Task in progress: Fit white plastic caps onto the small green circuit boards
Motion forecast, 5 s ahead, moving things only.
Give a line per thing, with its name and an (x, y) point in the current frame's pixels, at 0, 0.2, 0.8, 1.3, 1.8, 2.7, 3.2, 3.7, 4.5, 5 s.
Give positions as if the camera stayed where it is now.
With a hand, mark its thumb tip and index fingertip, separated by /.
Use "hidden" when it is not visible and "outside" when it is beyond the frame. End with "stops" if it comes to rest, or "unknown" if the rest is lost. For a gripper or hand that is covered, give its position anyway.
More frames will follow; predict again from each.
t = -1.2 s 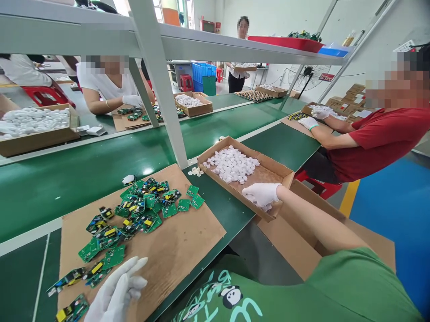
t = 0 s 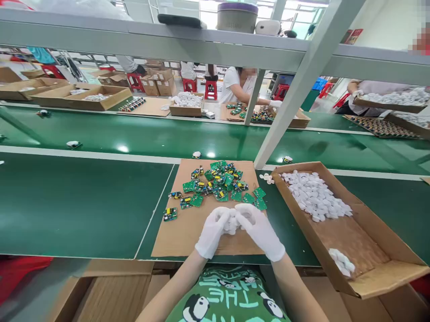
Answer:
left hand: (231, 211)/(232, 216) (234, 217)/(231, 216) (224, 216)/(227, 211) (228, 218)/(227, 214) (229, 220)/(226, 215) (233, 220)/(232, 214) (237, 226)/(236, 222) (232, 223)/(229, 215) (230, 227)/(230, 218) (225, 218)/(224, 212)
right hand: (236, 216)/(234, 208) (237, 213)/(231, 207) (240, 214)/(237, 209) (228, 228)/(232, 212) (232, 231)/(234, 217) (244, 224)/(244, 210) (239, 220)/(240, 220) (239, 230)/(240, 221) (237, 221)/(237, 219) (238, 225)/(236, 218)

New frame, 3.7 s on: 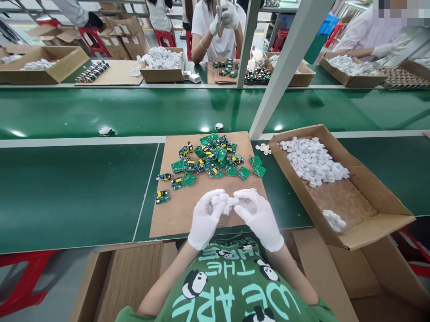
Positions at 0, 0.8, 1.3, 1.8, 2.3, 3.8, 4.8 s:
handful of white plastic caps: (226, 204) (224, 206) (217, 202) (220, 212) (221, 211) (228, 214) (230, 214)
left hand: (226, 201)/(223, 193) (225, 205)/(223, 196) (217, 197)/(217, 190) (227, 208)/(223, 198) (223, 200)/(224, 200) (232, 204)/(231, 205) (237, 219)/(229, 191)
right hand: (234, 207)/(235, 197) (231, 198)/(231, 196) (234, 200)/(231, 194) (224, 207)/(221, 201) (222, 210)/(225, 202) (233, 208)/(234, 197) (235, 209)/(234, 206)

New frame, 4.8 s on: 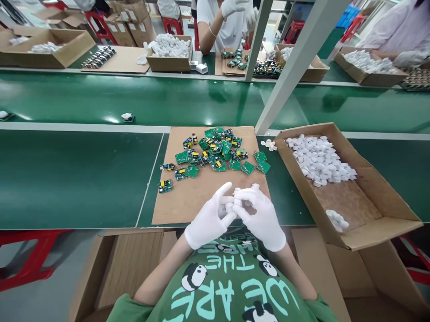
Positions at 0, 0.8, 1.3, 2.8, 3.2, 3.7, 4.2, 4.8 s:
handful of white plastic caps: (231, 207) (228, 193) (223, 194) (225, 200) (225, 198) (224, 206) (244, 200) (244, 200)
left hand: (239, 211)/(231, 184) (226, 191)/(224, 182) (220, 188)/(220, 183) (225, 197)/(226, 191) (225, 202)/(229, 189) (230, 209)/(229, 199) (224, 204)/(225, 196) (223, 195)/(219, 186)
right hand: (237, 202)/(236, 198) (237, 200)/(238, 193) (244, 202)/(244, 199) (256, 198)/(258, 190) (240, 208)/(242, 203) (231, 206)/(229, 203) (268, 189)/(271, 185) (335, 217)/(333, 200)

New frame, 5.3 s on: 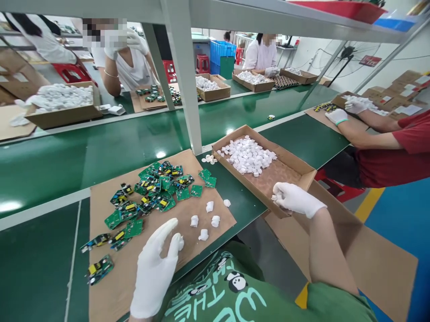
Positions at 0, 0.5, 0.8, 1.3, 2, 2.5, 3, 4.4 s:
handful of white plastic caps: (278, 198) (195, 225) (178, 239) (172, 241) (173, 243) (169, 251) (152, 251) (169, 246)
left hand: (177, 236)/(175, 224) (181, 227)/(189, 205) (169, 235)/(178, 230) (159, 237)/(171, 230) (166, 245)/(168, 235) (164, 255)/(162, 247) (134, 260)/(135, 245) (150, 254)/(146, 248)
right hand: (278, 198)/(277, 198) (191, 220)/(188, 208) (180, 234)/(161, 229) (170, 228)/(168, 221) (176, 225)/(172, 218) (171, 230)/(172, 221) (173, 227)/(171, 224) (161, 243)/(164, 235)

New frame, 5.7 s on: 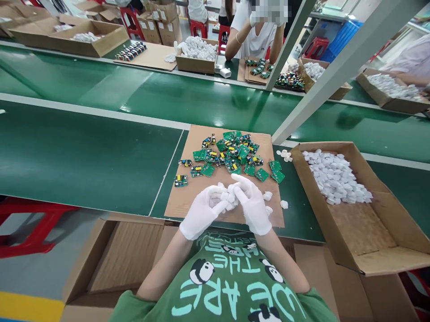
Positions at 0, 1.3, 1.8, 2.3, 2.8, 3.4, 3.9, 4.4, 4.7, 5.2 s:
small green circuit board: (208, 170) (208, 170) (209, 171) (228, 180) (253, 201) (257, 205) (256, 213) (246, 213) (241, 211) (246, 214)
white plastic cap: hidden hidden (253, 208) (279, 208) (297, 211) (282, 210) (265, 212) (253, 215) (250, 213) (255, 218)
left hand: (234, 201)/(228, 198) (214, 196)/(209, 189) (212, 174)/(208, 163) (223, 182)/(223, 165) (246, 199)/(251, 186) (254, 205)/(258, 207) (253, 198)/(259, 215) (258, 223)/(262, 227) (251, 222)/(256, 223) (251, 217)/(261, 219)
right hand: (235, 186)/(232, 175) (241, 195)/(243, 181) (243, 206)/(243, 197) (254, 207)/(254, 197) (258, 209)/(255, 193) (250, 212)/(254, 196) (247, 225)/(254, 206) (247, 233)/(243, 220) (242, 229)/(240, 210) (249, 236)/(239, 219)

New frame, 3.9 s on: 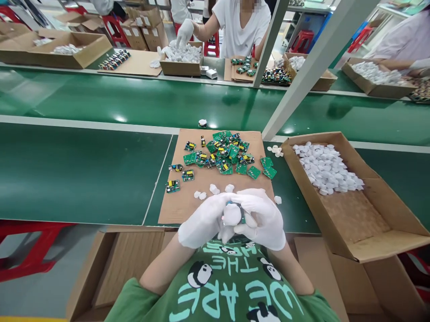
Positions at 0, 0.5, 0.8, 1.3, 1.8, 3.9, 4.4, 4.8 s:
small green circuit board: (235, 214) (220, 215) (215, 214) (214, 217) (217, 228) hidden (213, 122) (213, 122)
white plastic cap: (232, 215) (222, 218) (218, 216) (222, 221) (220, 232) hidden (213, 120) (213, 120)
white plastic cap: hidden hidden hidden hidden hidden (223, 205) (219, 203) (216, 200)
left hand: (238, 198)/(247, 214) (243, 224)/(249, 226) (238, 222)/(243, 223) (234, 218)/(247, 219) (245, 229)/(244, 233) (187, 177)/(183, 167) (185, 175)/(190, 172) (188, 180)/(191, 177)
right hand: (234, 226)/(239, 206) (233, 234)/(228, 221) (229, 230)/(224, 212) (234, 237)/(222, 221) (226, 239)/(226, 209) unknown

